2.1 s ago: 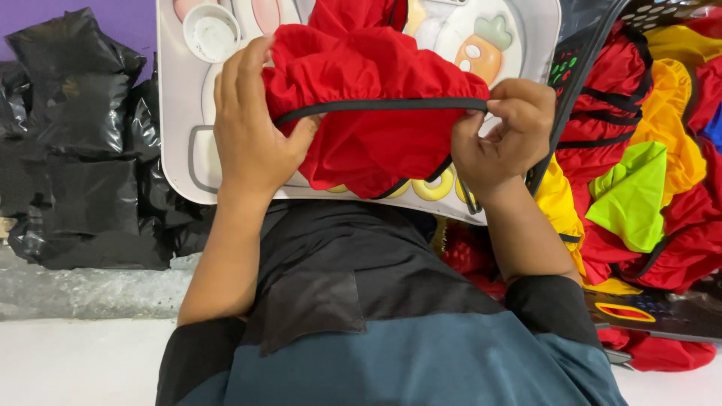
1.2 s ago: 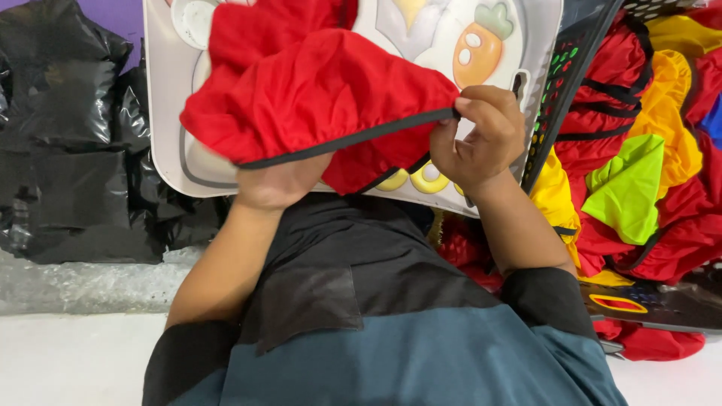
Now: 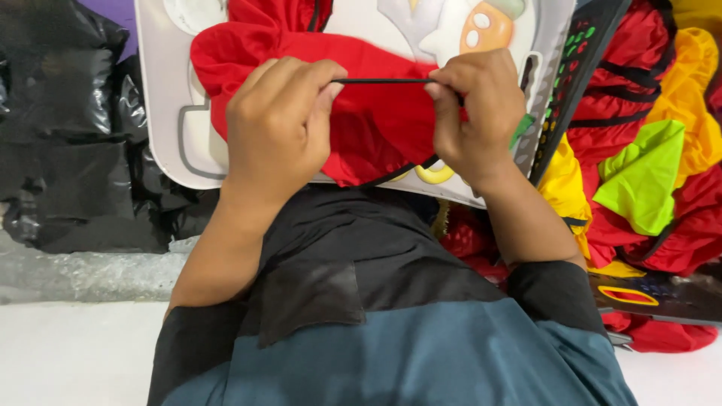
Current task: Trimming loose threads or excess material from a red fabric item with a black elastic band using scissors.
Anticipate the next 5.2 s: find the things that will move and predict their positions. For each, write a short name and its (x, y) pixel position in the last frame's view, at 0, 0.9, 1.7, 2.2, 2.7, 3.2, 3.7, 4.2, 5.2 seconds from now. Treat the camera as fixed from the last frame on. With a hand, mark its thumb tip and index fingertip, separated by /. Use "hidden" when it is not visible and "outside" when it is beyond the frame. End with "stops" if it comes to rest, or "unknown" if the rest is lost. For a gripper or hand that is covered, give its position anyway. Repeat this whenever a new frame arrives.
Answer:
red fabric garment with black elastic trim: (350, 96) (354, 88) (354, 86) (358, 82) (356, 80) (336, 71) (342, 77) (347, 77) (342, 85)
left hand: (330, 86)/(337, 76) (345, 111)/(355, 98) (299, 80)/(299, 113) (343, 90)/(341, 105) (331, 85)/(325, 113) (277, 77)/(276, 99) (318, 86)/(312, 98) (310, 82)/(303, 114) (293, 83)/(288, 124)
right hand: (435, 81)/(438, 78) (388, 99)/(401, 76) (461, 88)/(472, 97) (397, 110)/(424, 117) (446, 96)/(451, 104) (479, 87)/(482, 99) (430, 93)/(447, 97) (464, 87)/(462, 105) (467, 90)/(468, 106)

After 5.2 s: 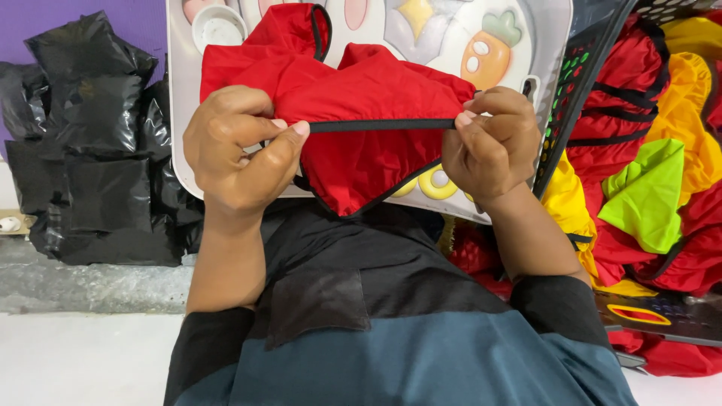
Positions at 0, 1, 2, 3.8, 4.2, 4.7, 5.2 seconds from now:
red fabric garment with black elastic trim: (344, 104) (354, 99) (355, 101) (374, 115) (372, 112) (313, 113) (264, 114)
left hand: (299, 102)/(294, 139) (287, 90)/(278, 103) (338, 131)/(319, 122) (342, 136)/(345, 116) (301, 118)/(301, 107) unknown
right hand: (462, 107)/(461, 122) (463, 98)/(469, 99) (399, 107)/(418, 76) (411, 123)/(415, 113) (406, 134)/(409, 118) (408, 132)/(416, 98) (442, 124)/(448, 100)

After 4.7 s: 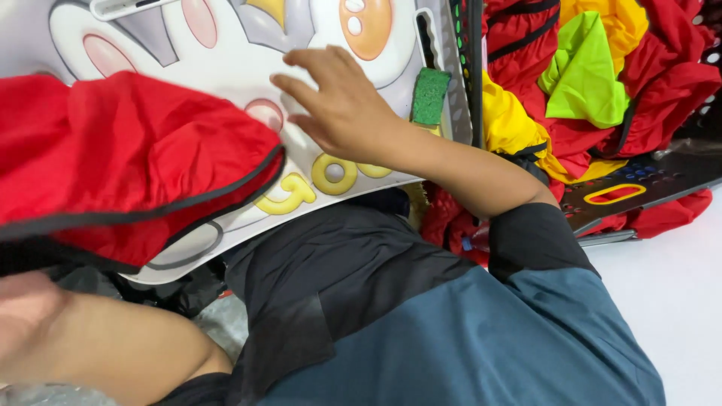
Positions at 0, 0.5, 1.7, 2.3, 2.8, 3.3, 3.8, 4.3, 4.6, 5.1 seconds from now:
red fabric garment with black elastic trim: (163, 152) (122, 171) (129, 120) (198, 114) (203, 111) (198, 115) (267, 112) (254, 121) (152, 118) (131, 141)
small black thread snips: hidden hidden (404, 118) (339, 95) (332, 95) (334, 99) (348, 97) (361, 133) stops
right hand: (295, 116)/(277, 79) (328, 89)/(315, 63) (404, 129)/(401, 103) (348, 111)/(338, 80) (339, 111)/(334, 81) (337, 112)/(332, 86) (353, 112)/(370, 97) (483, 29)/(483, 8) (488, 51)/(489, 58) (533, 48)/(523, 42)

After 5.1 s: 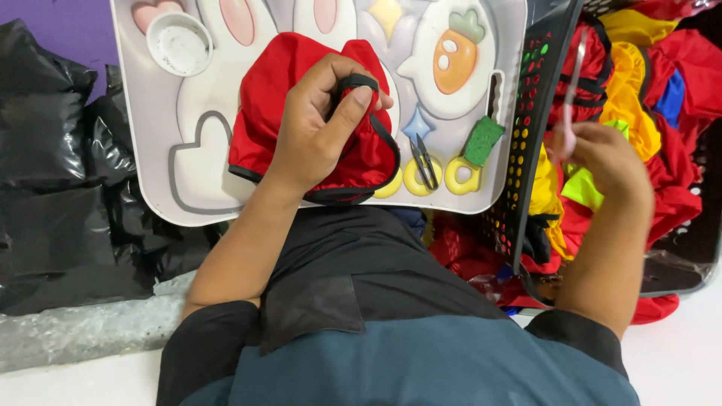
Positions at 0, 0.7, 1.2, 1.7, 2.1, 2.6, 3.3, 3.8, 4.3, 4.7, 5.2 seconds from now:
red fabric garment with black elastic trim: (282, 96) (311, 100) (332, 100) (331, 98) (327, 99) (336, 94) (339, 92) (347, 89) (394, 80) (370, 82) (374, 100)
pink-handled scissors: (570, 107) (451, 152) (456, 157) (449, 158) (465, 155) (454, 159) (496, 151) (459, 156) (562, 126) (553, 125) (557, 129)
left hand: (369, 97)/(371, 89) (396, 115)/(405, 109) (406, 125)/(415, 116) (406, 127)/(418, 117) (402, 124)/(414, 118) (403, 130)/(412, 123) (408, 121)/(411, 118) (411, 132)/(410, 127) (414, 130)/(423, 116) (392, 121)/(402, 103) (393, 120)/(389, 132)
right hand: (566, 142)/(558, 135) (464, 204)/(473, 174) (451, 214)/(471, 175) (460, 201)/(472, 182) (457, 216)/(477, 177) (466, 199)/(475, 177) (480, 200)/(504, 168) (470, 195)/(476, 176) (534, 167)/(541, 142) (555, 154)/(563, 145) (561, 152)/(564, 152)

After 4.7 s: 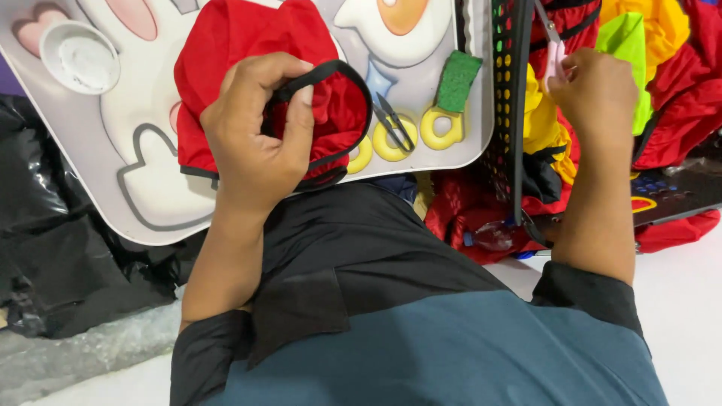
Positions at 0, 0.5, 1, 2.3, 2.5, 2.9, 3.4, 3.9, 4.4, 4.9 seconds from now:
red fabric garment with black elastic trim: (259, 51) (274, 71) (249, 82) (251, 90) (255, 66) (267, 97) (253, 84) (264, 90) (268, 104) (257, 102)
pink-handled scissors: (553, 45) (558, 49) hidden hidden hidden (522, 85) stops
left hand: (307, 92)/(306, 70) (308, 91)/(301, 108) (291, 97)/(284, 119) (341, 168)/(332, 131) (315, 109)/(288, 77) (210, 69)/(209, 83) (259, 98)/(256, 111) (263, 111)/(249, 112) (217, 87)/(220, 109) (191, 101)/(196, 127)
right hand: (560, 81)/(569, 68) (569, 77)/(571, 76) (579, 91)/(565, 87) (374, 47)/(350, 24) (367, 53)/(355, 45) (365, 38)/(373, 56) (334, 115)/(332, 89) (333, 84)/(353, 97) (359, 45)/(369, 56) (381, 43)/(381, 54)

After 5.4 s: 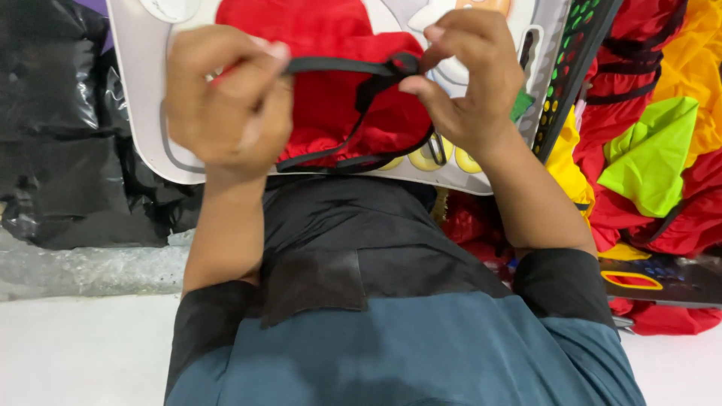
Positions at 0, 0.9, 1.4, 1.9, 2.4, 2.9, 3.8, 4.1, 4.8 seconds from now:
red fabric garment with black elastic trim: (333, 79) (280, 79) (197, 70) (193, 40) (198, 39) (223, 67) (184, 16) (198, 50) outside
small black thread snips: (435, 149) (446, 152) (417, 169) (417, 169) (417, 169) (417, 169) (417, 169) (417, 169) hidden
left hand: (281, 53)/(283, 60) (258, 67)/(248, 69) outside/(19, 12) (56, 17)/(48, 61) (110, 24)/(91, 4) (12, 9)/(64, 34) outside (82, 40)/(71, 70) (49, 8)/(36, 51)
right hand: (397, 72)/(429, 41) (453, 134)/(451, 116) outside outside/(325, 3) outside outside outside outside outside

